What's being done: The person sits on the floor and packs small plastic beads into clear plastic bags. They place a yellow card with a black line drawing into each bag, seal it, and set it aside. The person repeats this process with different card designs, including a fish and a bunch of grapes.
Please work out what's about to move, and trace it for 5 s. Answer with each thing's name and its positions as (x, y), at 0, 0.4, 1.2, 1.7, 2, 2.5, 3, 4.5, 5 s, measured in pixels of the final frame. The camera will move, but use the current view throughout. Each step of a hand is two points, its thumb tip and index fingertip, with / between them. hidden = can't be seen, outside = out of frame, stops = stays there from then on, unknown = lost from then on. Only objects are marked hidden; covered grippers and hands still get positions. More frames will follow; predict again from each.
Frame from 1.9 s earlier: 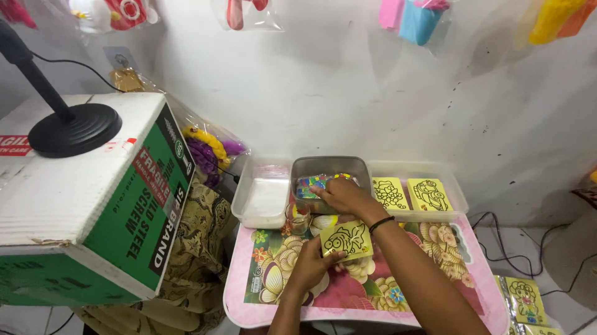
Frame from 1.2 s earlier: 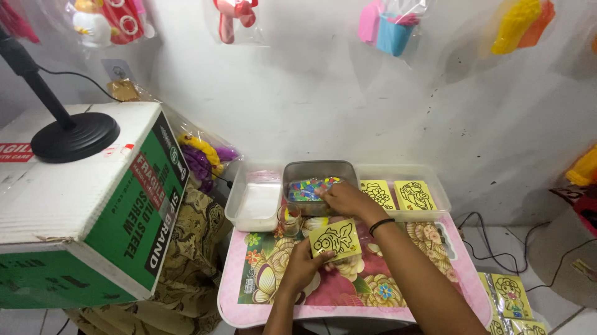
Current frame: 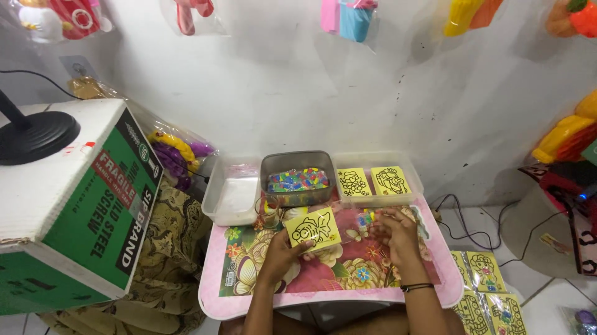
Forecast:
yellow fish card in clear bag: (312, 230) (315, 233) (319, 236) (322, 240) (320, 239) (318, 235) (310, 225) (325, 236) (325, 242)
small packet of colorful beads: (367, 219) (357, 216) (330, 233) (316, 236) (314, 235) (309, 233) (302, 227) (327, 245) (328, 251)
right hand: (380, 216)/(379, 211) (372, 216)/(371, 211) (348, 230)/(354, 227) (331, 235)/(334, 228) (329, 236)/(329, 232) (358, 219)/(347, 213) (325, 238)/(342, 210) (339, 237)/(351, 200) (341, 238)/(345, 204)

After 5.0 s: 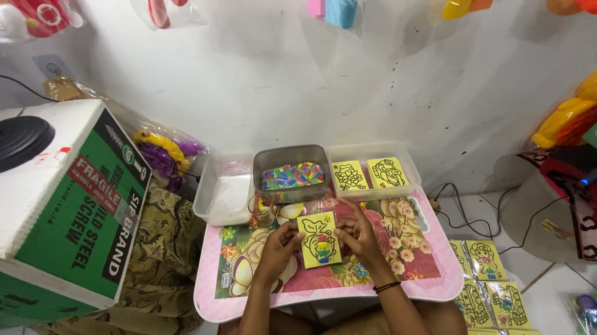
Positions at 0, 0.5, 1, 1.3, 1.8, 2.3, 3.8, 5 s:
yellow fish card in clear bag: (319, 239) (319, 244) (320, 246) (321, 247) (321, 248) (321, 250) (328, 244) (378, 258)
small packet of colorful beads: (323, 248) (322, 253) (322, 255) (323, 257) (323, 259) (322, 261) (331, 254) (382, 266)
left hand: (302, 236)/(304, 231) (304, 238)/(306, 235) (305, 239)/(308, 235) (305, 240)/(308, 236) (304, 238)/(301, 216) (303, 238)/(302, 222) (299, 232)/(297, 218) (297, 237)/(300, 223)
right hand: (335, 235)/(338, 200) (335, 235)/(332, 207) (335, 234)/(330, 210) (336, 233)/(328, 213) (335, 233)/(333, 232) (333, 233)/(332, 230) (339, 224)/(340, 229) (383, 237)/(387, 237)

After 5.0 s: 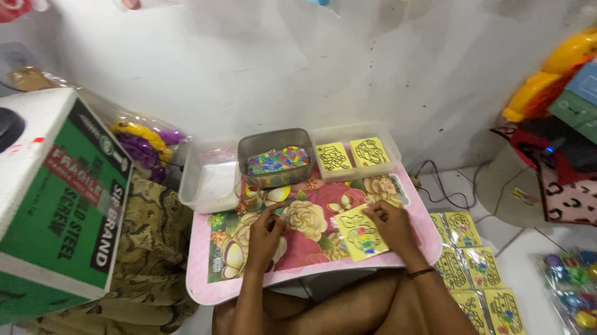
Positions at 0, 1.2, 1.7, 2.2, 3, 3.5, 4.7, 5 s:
yellow fish card in clear bag: (361, 233) (488, 236) (470, 231) (463, 234) (468, 233) stops
small packet of colorful beads: (366, 241) (489, 242) (473, 238) (473, 237) (472, 236) hidden (475, 238) (475, 238)
left hand: (283, 219)/(285, 204) (268, 222)/(264, 210) unknown
right hand: (366, 213)/(369, 213) (499, 223)/(498, 227) (480, 221)/(483, 224) (456, 232)/(453, 218) (464, 223)/(462, 211) (473, 175)/(475, 154) (339, 199)/(348, 208) (339, 199)/(347, 208)

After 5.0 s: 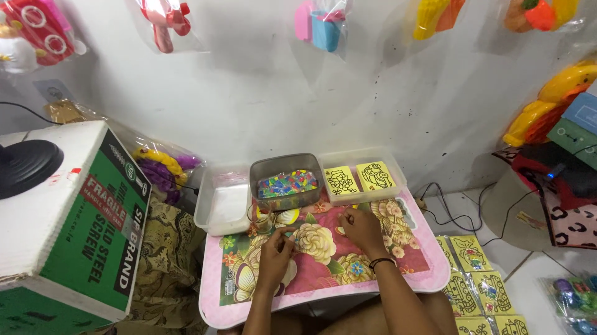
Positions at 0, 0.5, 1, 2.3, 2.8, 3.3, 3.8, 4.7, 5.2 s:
empty clear plastic bag: hidden hidden hidden (235, 194) (241, 175) (306, 187) (332, 222) (333, 232) (334, 230)
left hand: (294, 239)/(297, 230) (294, 239)/(297, 229) (293, 239)/(297, 230) (244, 219)/(232, 206) (240, 186)/(235, 186) (306, 214)/(305, 202) (319, 242)/(324, 234) (318, 233)/(316, 233) (316, 231)/(317, 234)
right hand: (341, 218)/(349, 227) (343, 218)/(350, 226) (343, 220)/(349, 226) (350, 221)/(352, 228) (350, 220)/(352, 227) (347, 219)/(347, 225) (338, 234)/(342, 200) (353, 218)/(354, 207) (358, 216)/(358, 215)

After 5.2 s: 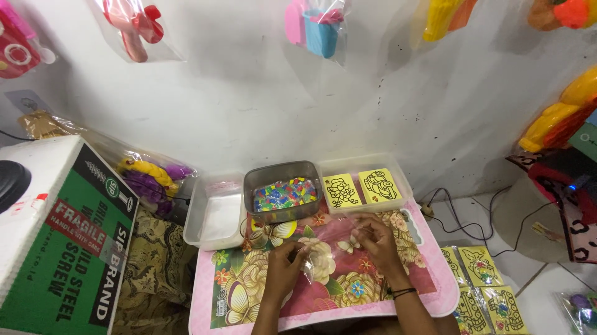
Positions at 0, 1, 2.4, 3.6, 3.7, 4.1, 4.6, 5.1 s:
right hand: (355, 233)/(355, 231) (355, 249)/(372, 260) (357, 241)/(347, 243) (364, 231)/(351, 232) (365, 230)/(352, 230) (363, 233)/(353, 234) (359, 236)/(353, 236) (367, 233)/(368, 243)

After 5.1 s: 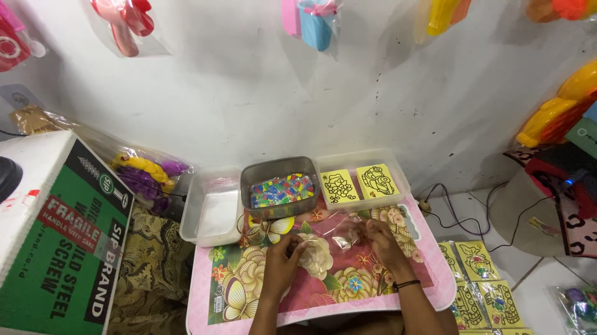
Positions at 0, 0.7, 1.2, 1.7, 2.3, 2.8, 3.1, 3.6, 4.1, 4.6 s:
empty clear plastic bag: (329, 241) (328, 241) (319, 239) (315, 232) (316, 234) (317, 234) (316, 234) (317, 233) (317, 236) (321, 240)
yellow card with grapes drawing: (340, 186) (340, 186) (340, 186) (340, 186) (340, 186) (340, 182) (340, 182) (363, 173) (371, 211) (373, 209)
left hand: (306, 246)/(305, 247) (304, 244)/(305, 246) (292, 240)/(296, 236) (294, 239)/(297, 237) (295, 237)/(298, 236) (295, 237)/(298, 237) (294, 237)/(297, 237) (292, 238)/(295, 237) (293, 238)/(295, 236) (298, 242)/(300, 243)
right hand: (365, 229)/(366, 238) (379, 214)/(368, 203) (382, 184)/(379, 179) (372, 180)/(374, 180) (352, 190)/(366, 195) (357, 194)/(361, 194) (352, 195)/(357, 192) (377, 180)/(378, 177) (380, 212)/(392, 193) (382, 216)/(397, 193)

